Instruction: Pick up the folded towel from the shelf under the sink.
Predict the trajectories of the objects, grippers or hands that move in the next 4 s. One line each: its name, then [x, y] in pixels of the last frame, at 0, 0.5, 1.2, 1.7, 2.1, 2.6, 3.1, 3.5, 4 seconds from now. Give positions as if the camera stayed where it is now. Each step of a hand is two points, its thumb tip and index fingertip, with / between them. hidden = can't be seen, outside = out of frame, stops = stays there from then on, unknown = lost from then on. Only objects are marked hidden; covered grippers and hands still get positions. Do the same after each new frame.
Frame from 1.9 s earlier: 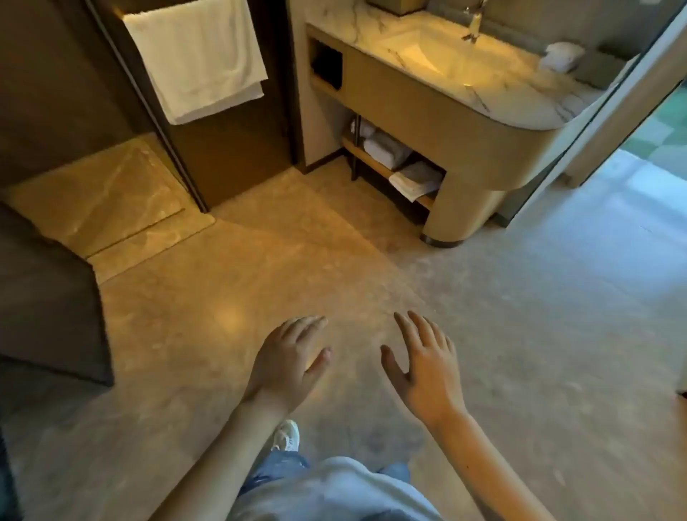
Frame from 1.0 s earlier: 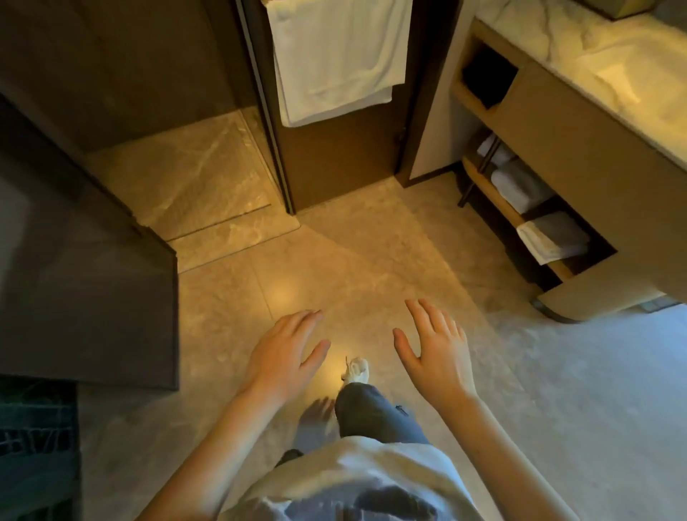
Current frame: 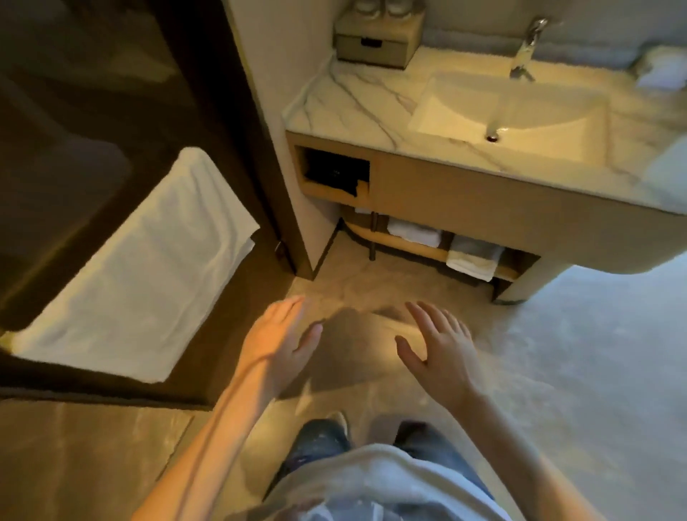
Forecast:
left hand: [318, 323]/[308, 296] [445, 279]/[447, 257] [570, 271]/[558, 253] [533, 233]/[519, 223] [517, 257]/[507, 241] [470, 285]/[468, 272] [462, 278]/[463, 267] [459, 263]/[458, 255] [459, 274]/[460, 271]
right hand: [398, 336]/[407, 306] [503, 292]/[520, 276] [620, 262]/[620, 249] [569, 237]/[572, 229] [535, 259]/[537, 248] [478, 292]/[483, 283] [478, 284]/[482, 273] [482, 266]/[484, 259] [484, 279]/[485, 274]

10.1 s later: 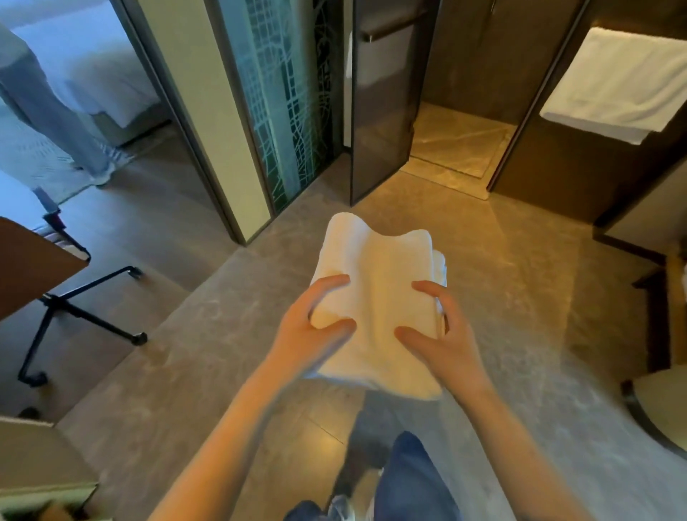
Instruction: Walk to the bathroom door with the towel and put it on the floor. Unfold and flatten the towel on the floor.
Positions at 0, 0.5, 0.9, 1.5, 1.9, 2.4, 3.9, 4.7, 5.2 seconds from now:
white towel: [378, 308] [398, 197] [392, 138] [390, 84] [438, 64] [468, 48] [456, 169] [446, 200] [445, 199]
left hand: [352, 322]/[351, 275] [377, 196]/[379, 161] [373, 133]/[378, 103] [372, 75]/[378, 57] [424, 57]/[431, 40] [456, 42]/[463, 24] [449, 167]/[452, 159] [439, 196]/[440, 191] [445, 195]/[445, 190]
right hand: [396, 325]/[416, 283] [411, 208]/[426, 176] [401, 147]/[415, 118] [394, 86]/[409, 64] [443, 63]/[458, 42] [475, 47]/[488, 29] [460, 170]/[465, 163] [452, 200]/[456, 195] [447, 195]/[451, 190]

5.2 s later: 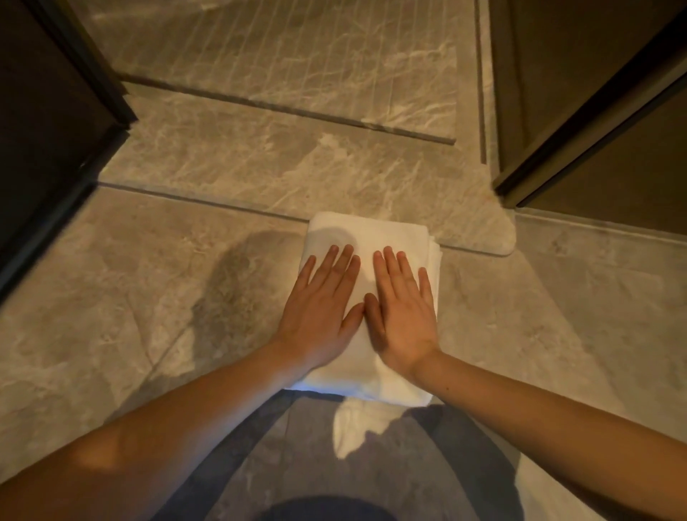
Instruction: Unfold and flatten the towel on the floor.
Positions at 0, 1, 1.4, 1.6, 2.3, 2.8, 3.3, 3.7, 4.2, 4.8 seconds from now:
white towel: [365, 309] [365, 309] [365, 309] [366, 311] [361, 318] [329, 320] [311, 305] [309, 307] [317, 307] [293, 312]
left hand: [361, 300]/[352, 259] [366, 303]/[364, 259] [380, 334]/[390, 290] [380, 331]/[391, 287] [412, 311]/[410, 263] [318, 307]/[340, 242] [230, 272]/[241, 204] [194, 285]/[212, 222] [259, 279]/[271, 237] [267, 349]/[239, 298]
right hand: [370, 294]/[380, 254] [404, 304]/[411, 263] [414, 316]/[429, 280] [416, 312]/[428, 274] [426, 302]/[421, 267] [351, 348]/[374, 268] [347, 360]/[355, 268] [322, 354]/[331, 263] [309, 290]/[327, 241] [301, 315]/[287, 264]

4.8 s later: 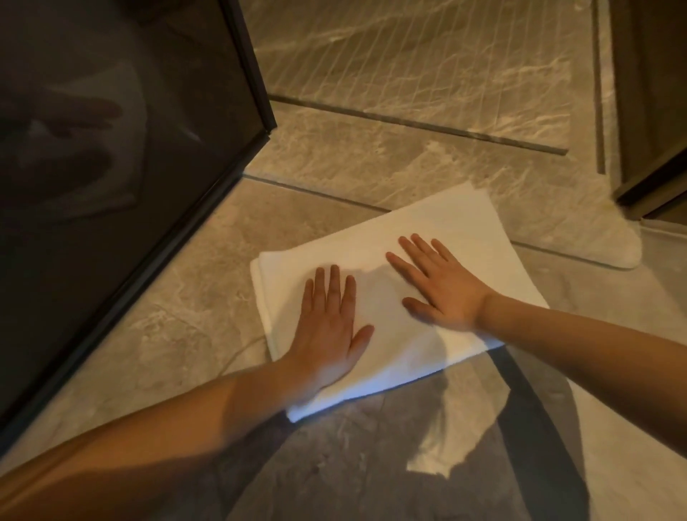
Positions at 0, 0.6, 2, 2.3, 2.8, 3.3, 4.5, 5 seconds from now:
white towel: [392, 298] [382, 302] [262, 333] [259, 341] [258, 335] [235, 344] [239, 349] [290, 354]
left hand: [370, 324]/[348, 277] [300, 331]/[314, 284] [219, 409]/[227, 351] [159, 384]/[173, 342] [144, 384]/[138, 342] [120, 393]/[129, 346] [183, 370]/[217, 333] [311, 396]/[359, 372]
right hand: [403, 298]/[393, 251] [391, 278]/[402, 236] [284, 325]/[285, 274] [237, 315]/[244, 276] [237, 310]/[246, 271] [237, 309]/[246, 270] [282, 280]/[267, 231] [436, 319]/[420, 267]

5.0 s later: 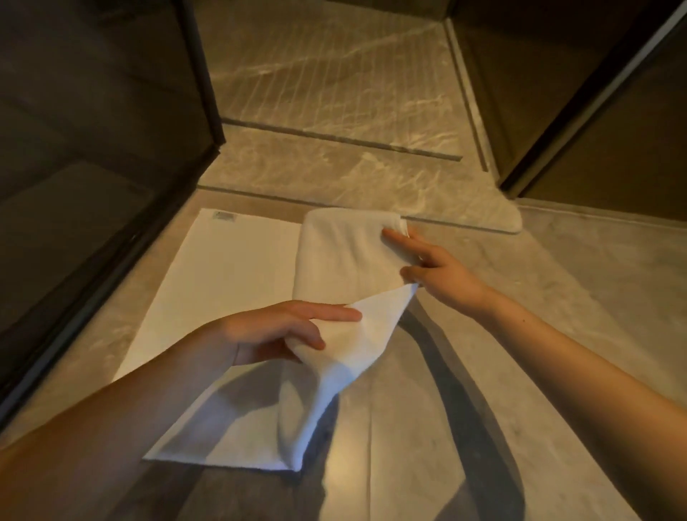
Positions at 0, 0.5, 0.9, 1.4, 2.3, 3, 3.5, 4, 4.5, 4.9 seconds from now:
white towel: [288, 325] [320, 332] [314, 330] [316, 331] [316, 331] [314, 379] [282, 354] [250, 351] [261, 347] [261, 347]
left hand: [321, 347]/[357, 320] [418, 389]/[452, 362] [371, 326]/[386, 302] [370, 341]/[383, 310] [358, 338]/[375, 310] [317, 331]/[336, 303] [250, 321]/[254, 287] [210, 325]/[212, 291] [165, 306]/[158, 275] [163, 298]/[163, 275]
right hand: [404, 274]/[384, 236] [481, 320]/[469, 283] [438, 289]/[448, 263] [425, 361]/[444, 322] [452, 379]/[476, 352] [362, 345]/[392, 316] [295, 324]/[310, 285] [263, 323]/[274, 283] [284, 323]/[293, 285] [283, 323]/[293, 284]

